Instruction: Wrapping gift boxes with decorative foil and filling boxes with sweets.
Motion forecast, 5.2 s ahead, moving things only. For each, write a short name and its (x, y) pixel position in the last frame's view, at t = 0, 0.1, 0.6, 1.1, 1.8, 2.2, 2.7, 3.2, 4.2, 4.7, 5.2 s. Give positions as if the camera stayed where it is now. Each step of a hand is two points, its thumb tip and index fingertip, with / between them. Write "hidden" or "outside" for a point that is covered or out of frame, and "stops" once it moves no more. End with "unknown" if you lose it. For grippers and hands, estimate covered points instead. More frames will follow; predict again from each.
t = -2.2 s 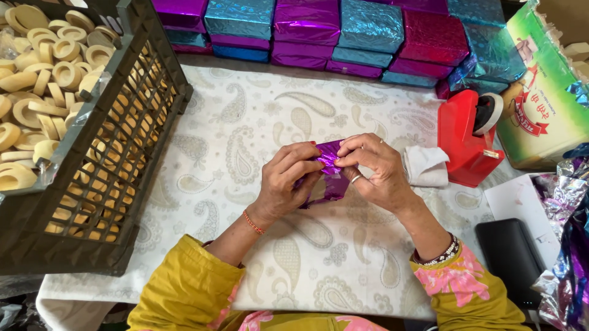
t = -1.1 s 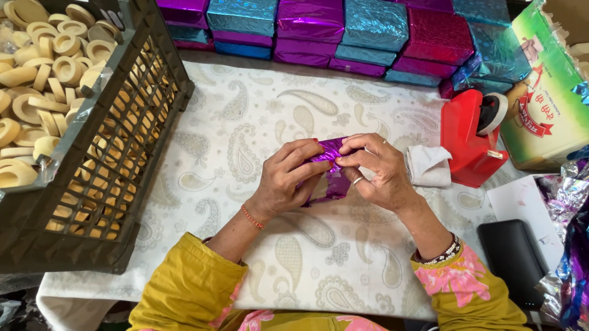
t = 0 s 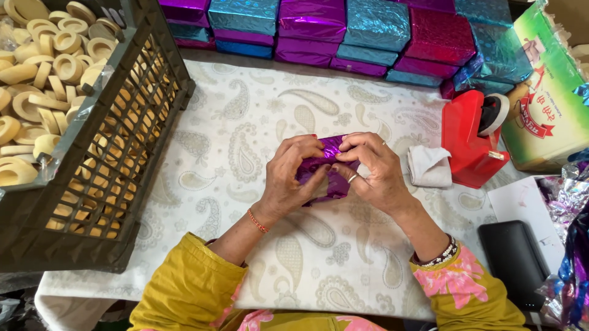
purple foil-wrapped box: (325, 167) (325, 167) (323, 166) (325, 166) (327, 165) (314, 152) (308, 146) (339, 143) (337, 137) (293, 100) (227, 1)
left hand: (326, 167)/(320, 154) (327, 166)/(318, 151) (326, 165)/(300, 132) (327, 167)/(304, 135) (329, 170)/(307, 136) (326, 170)/(307, 155) (336, 182)/(350, 174) (306, 147)/(279, 115) (310, 153)/(308, 153) (268, 118)/(272, 117) (210, 14)/(213, 21)
right hand: (335, 167)/(342, 158) (335, 167)/(342, 157) (335, 169)/(342, 157) (341, 161)/(345, 142) (333, 168)/(340, 132) (356, 146)/(360, 133) (347, 147)/(347, 138) (374, 132)/(378, 114) (373, 129)/(369, 125) (350, 137)/(347, 128) (342, 147)/(345, 133)

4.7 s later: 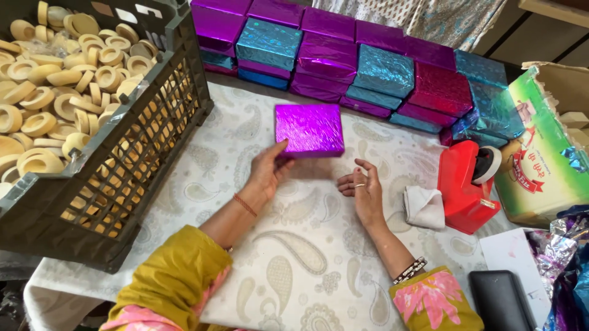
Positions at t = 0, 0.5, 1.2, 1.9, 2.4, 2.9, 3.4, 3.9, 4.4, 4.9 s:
purple foil-wrapped box: (309, 130) (261, 40) (221, 20) (222, 18) (214, 18) (216, 14) (221, 23) stops
left hand: (284, 143)/(287, 143) (245, 48)/(246, 54) (206, 28)/(204, 41) (281, 44)/(265, 17) (246, 40)/(240, 28) (242, 41)/(236, 21) (301, 136)/(298, 117) (338, 229)/(345, 198) (396, 290)/(431, 265) (323, 182)/(320, 155)
right hand: (358, 169)/(355, 161) (349, 178)/(353, 165) (344, 181)/(345, 173) (345, 181)/(342, 180) (345, 182)/(342, 181) (345, 182)/(342, 181) (346, 182)/(343, 181) (357, 175)/(352, 173) (371, 172)/(357, 171) (368, 174)/(358, 170)

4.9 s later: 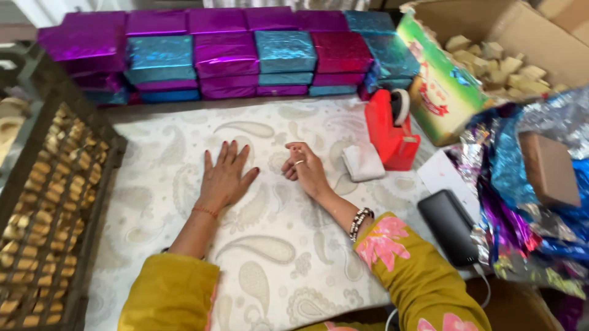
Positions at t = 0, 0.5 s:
right hand: (294, 148)/(286, 148) (283, 160)/(280, 162)

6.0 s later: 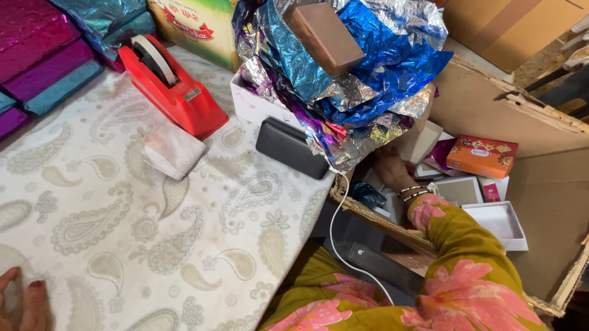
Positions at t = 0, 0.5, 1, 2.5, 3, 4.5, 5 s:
white open box tray: (495, 225) (495, 225) (495, 225) (22, 265) (28, 291) outside outside
orange cardboard box lid: hidden hidden hidden (103, 173) (49, 143) (79, 147) (79, 147)
right hand: (377, 163)/(376, 158) (365, 179)/(365, 173) (387, 163)/(385, 158) (133, 235)/(122, 235) (112, 200)/(82, 204) outside outside

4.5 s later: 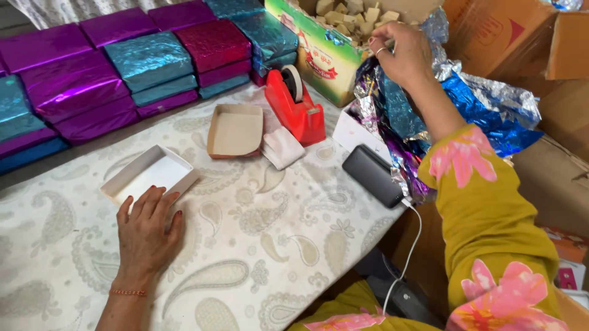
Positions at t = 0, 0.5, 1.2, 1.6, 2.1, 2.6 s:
left hand: (179, 213)/(175, 193) (186, 214)/(183, 194) (188, 218)/(186, 204) (183, 213)/(181, 199) (181, 215)/(178, 203) (180, 215)/(177, 204)
right hand: (372, 42)/(374, 37) (360, 42)/(357, 34) (360, 50)/(355, 42) (380, 57)/(376, 51) (362, 48)/(362, 46) (360, 44)/(355, 35)

